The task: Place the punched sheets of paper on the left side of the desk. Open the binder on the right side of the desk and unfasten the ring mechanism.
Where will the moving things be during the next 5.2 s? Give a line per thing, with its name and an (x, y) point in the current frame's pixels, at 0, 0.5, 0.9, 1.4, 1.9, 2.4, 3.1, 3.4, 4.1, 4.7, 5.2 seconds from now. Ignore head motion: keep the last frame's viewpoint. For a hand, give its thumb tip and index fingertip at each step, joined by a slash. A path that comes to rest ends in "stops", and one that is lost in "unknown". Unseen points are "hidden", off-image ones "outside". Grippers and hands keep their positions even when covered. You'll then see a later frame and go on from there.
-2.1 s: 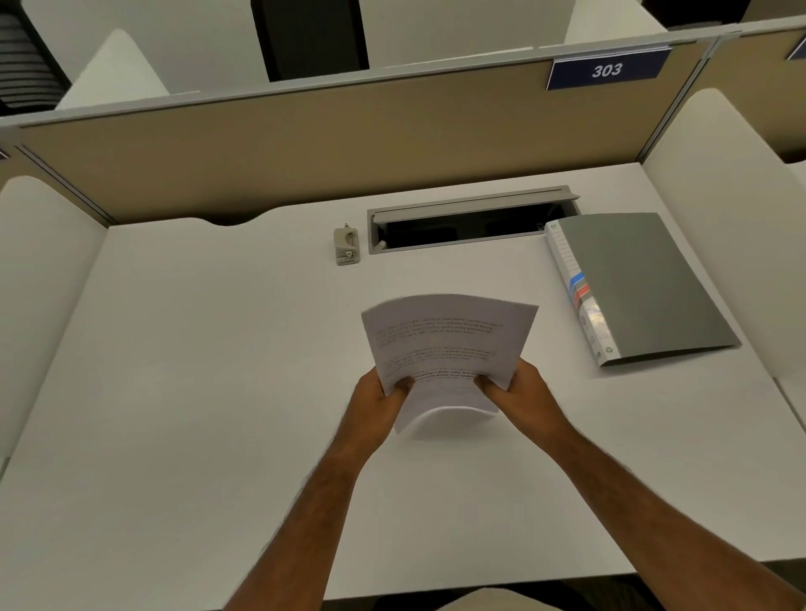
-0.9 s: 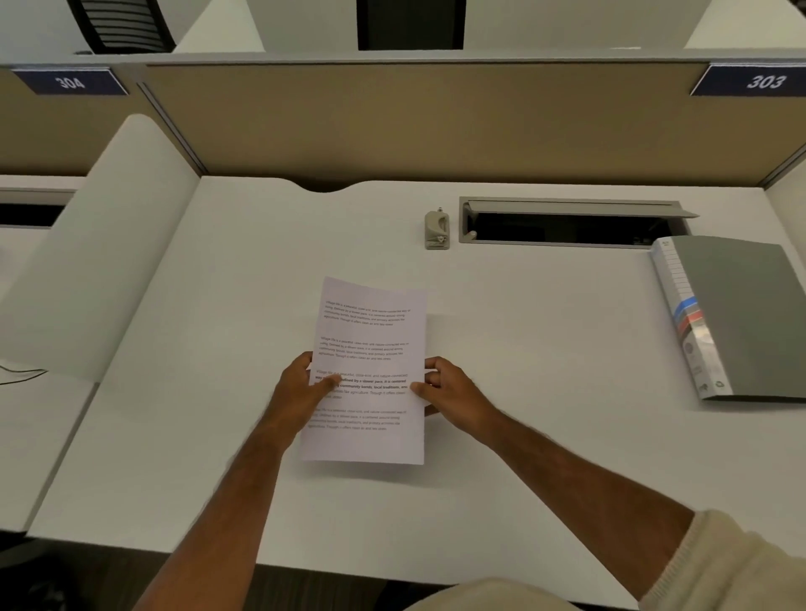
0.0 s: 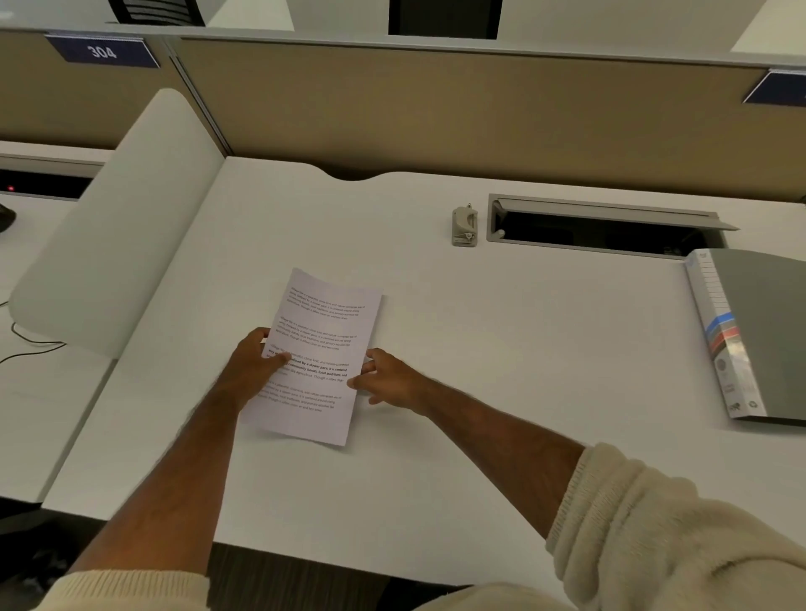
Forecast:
gray ring binder: (761, 335) (761, 335) (761, 335) (761, 335) (761, 335) (761, 335) (761, 337) (758, 340) (745, 373) (687, 379) (655, 375)
left hand: (290, 355)/(279, 338) (290, 359)/(272, 340) (284, 358)/(259, 350) (361, 360)/(339, 334) (487, 380)/(472, 342) (583, 425)/(572, 377) (614, 444)/(597, 393) (608, 442)/(588, 392) (590, 430)/(569, 381) (566, 406)/(552, 375) (544, 407)/(536, 383)
right hand: (353, 384)/(361, 363) (352, 395)/(358, 370) (369, 390)/(389, 358) (453, 379)/(472, 344) (554, 401)/(583, 367) (645, 443)/(683, 413) (768, 405)/(762, 416) (762, 401)/(762, 401) (712, 440)/(717, 432) (634, 460)/(632, 462) (606, 459)/(620, 475)

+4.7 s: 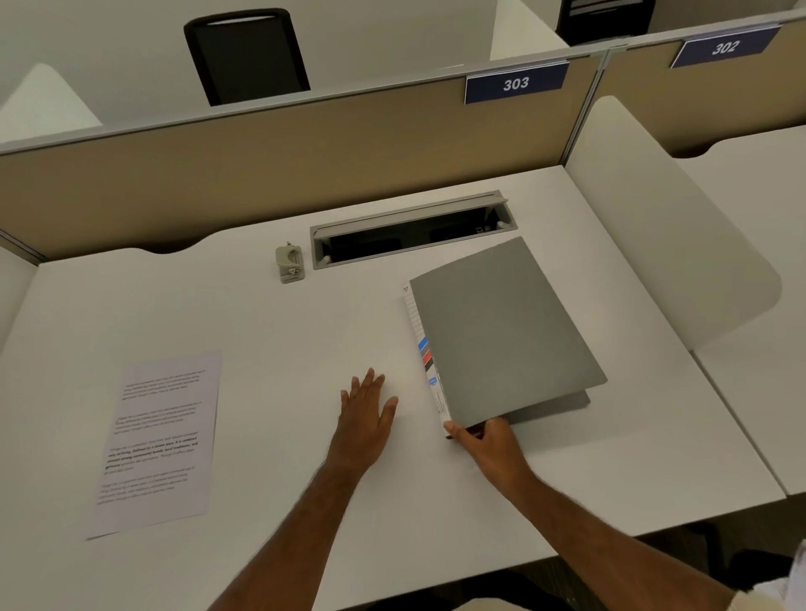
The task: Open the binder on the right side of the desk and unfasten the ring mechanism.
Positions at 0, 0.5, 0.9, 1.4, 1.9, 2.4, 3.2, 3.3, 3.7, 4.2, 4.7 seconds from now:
gray ring binder: (501, 335) (475, 341) (424, 359) (416, 365) (404, 371) stops
left hand: (391, 397)/(380, 373) (368, 405)/(366, 385) (324, 372)/(342, 369) (287, 381)/(297, 373) (264, 384)/(271, 377) (288, 401)/(255, 367) (398, 363)/(392, 336) (401, 359)/(398, 334) (406, 355)/(410, 335) stops
right hand: (446, 424)/(450, 426) (432, 431)/(444, 442) (440, 460)/(432, 429) (407, 451)/(424, 431) (437, 403)/(433, 393) (433, 398)/(427, 376) (427, 396)/(427, 384) (426, 396)/(426, 385) (425, 399)/(423, 387) (430, 396)/(424, 386) (431, 394)/(425, 386)

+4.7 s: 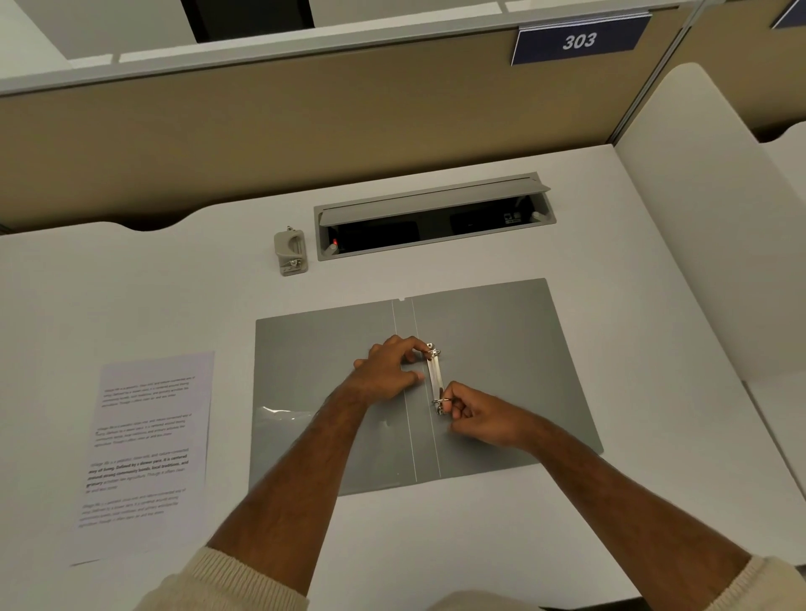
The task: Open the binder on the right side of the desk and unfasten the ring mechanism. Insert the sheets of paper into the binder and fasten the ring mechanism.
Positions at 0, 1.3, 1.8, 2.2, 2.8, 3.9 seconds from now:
left hand: (424, 376)/(429, 353) (412, 388)/(415, 363) (365, 418)/(363, 387) (288, 446)/(272, 410) (140, 494)/(81, 491) (124, 517)/(87, 516)
right hand: (453, 426)/(446, 414) (450, 430)/(445, 399) (412, 437)/(422, 388) (347, 466)/(360, 404) (308, 484)/(325, 418) (312, 485)/(325, 423)

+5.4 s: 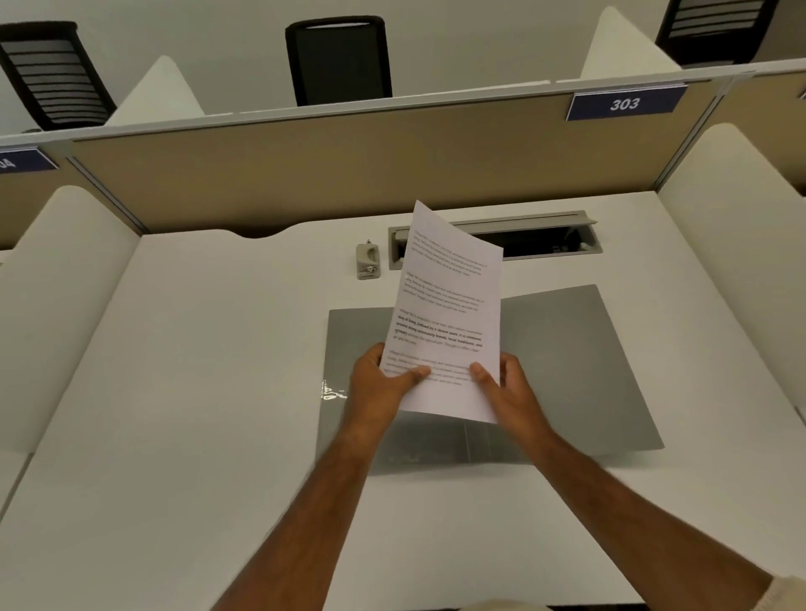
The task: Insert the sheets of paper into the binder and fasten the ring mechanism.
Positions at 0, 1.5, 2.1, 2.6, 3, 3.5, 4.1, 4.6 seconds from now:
stack of printed white sheets: (445, 317) (554, 363) (548, 359) (553, 361) (547, 361) (543, 362) (545, 363) (546, 369)
left hand: (428, 367)/(406, 349) (495, 386)/(488, 371) (493, 385)/(489, 373) (487, 358)/(482, 351) (483, 341)/(485, 347) (483, 339)/(482, 349) (489, 342)/(489, 346) (497, 340)/(490, 346)
right hand: (476, 364)/(487, 355) (591, 372)/(601, 361) (586, 363)/(593, 352) (587, 363)/(596, 353) (584, 359)/(592, 349) (582, 355)/(589, 348) (587, 361)/(590, 352) (587, 368)/(587, 357)

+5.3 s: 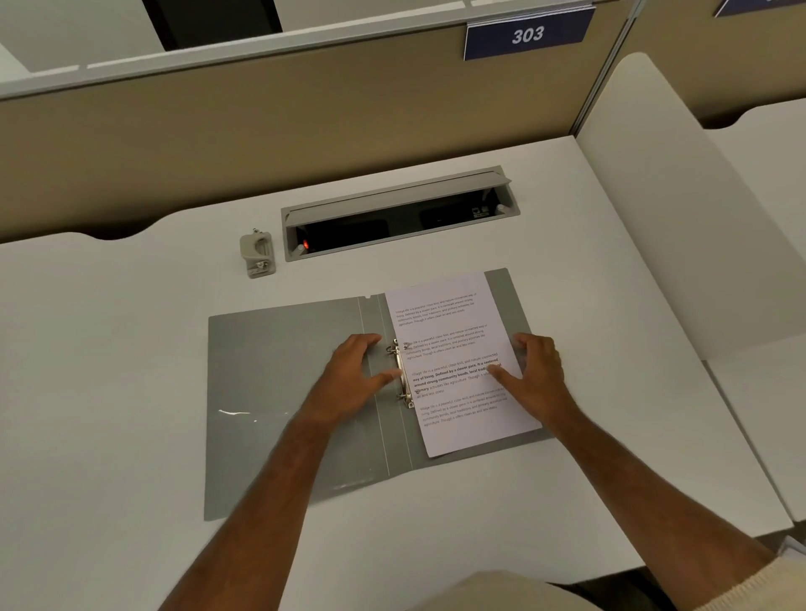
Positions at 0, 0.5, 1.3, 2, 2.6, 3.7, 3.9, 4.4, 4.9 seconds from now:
stack of printed white sheets: (457, 362) (456, 361) (456, 361) (456, 361) (456, 361) (458, 369) (458, 369) (462, 372) (448, 377)
left hand: (399, 376)/(379, 341) (403, 401)/(383, 346) (405, 397)/(388, 345) (411, 397)/(393, 343) (414, 403)/(394, 346) (418, 412)/(399, 355) (418, 412)/(398, 354) (411, 413)/(395, 354) (359, 378)/(352, 353)
right hand: (487, 370)/(511, 343) (421, 396)/(420, 341) (419, 393)/(412, 340) (421, 399)/(425, 353) (471, 425)/(503, 382) (479, 434)/(513, 391) (480, 437)/(516, 391) (444, 441)/(466, 392) (399, 453)/(420, 396)

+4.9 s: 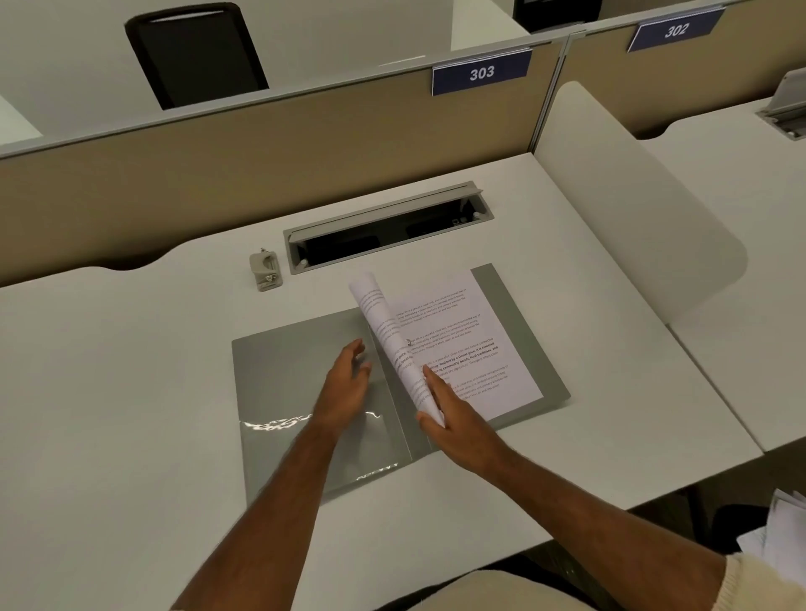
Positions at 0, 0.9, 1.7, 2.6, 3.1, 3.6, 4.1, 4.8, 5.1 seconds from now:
stack of printed white sheets: (447, 350) (418, 372) (419, 370) (418, 367) (413, 366) stops
left hand: (369, 361)/(360, 341) (438, 407)/(424, 359) (445, 414)/(432, 366) (441, 407)/(431, 366) (447, 339)/(448, 349) (429, 344)/(438, 351) (437, 356)/(437, 358) (439, 351)/(427, 366) (407, 346)/(399, 362)
right hand: (412, 416)/(425, 367) (470, 408)/(504, 366) (472, 410)/(497, 365) (484, 356)/(501, 354) (444, 376)/(456, 359) (430, 385)/(452, 352) (428, 393)/(454, 350) (440, 389)/(463, 347) (446, 386)/(464, 348)

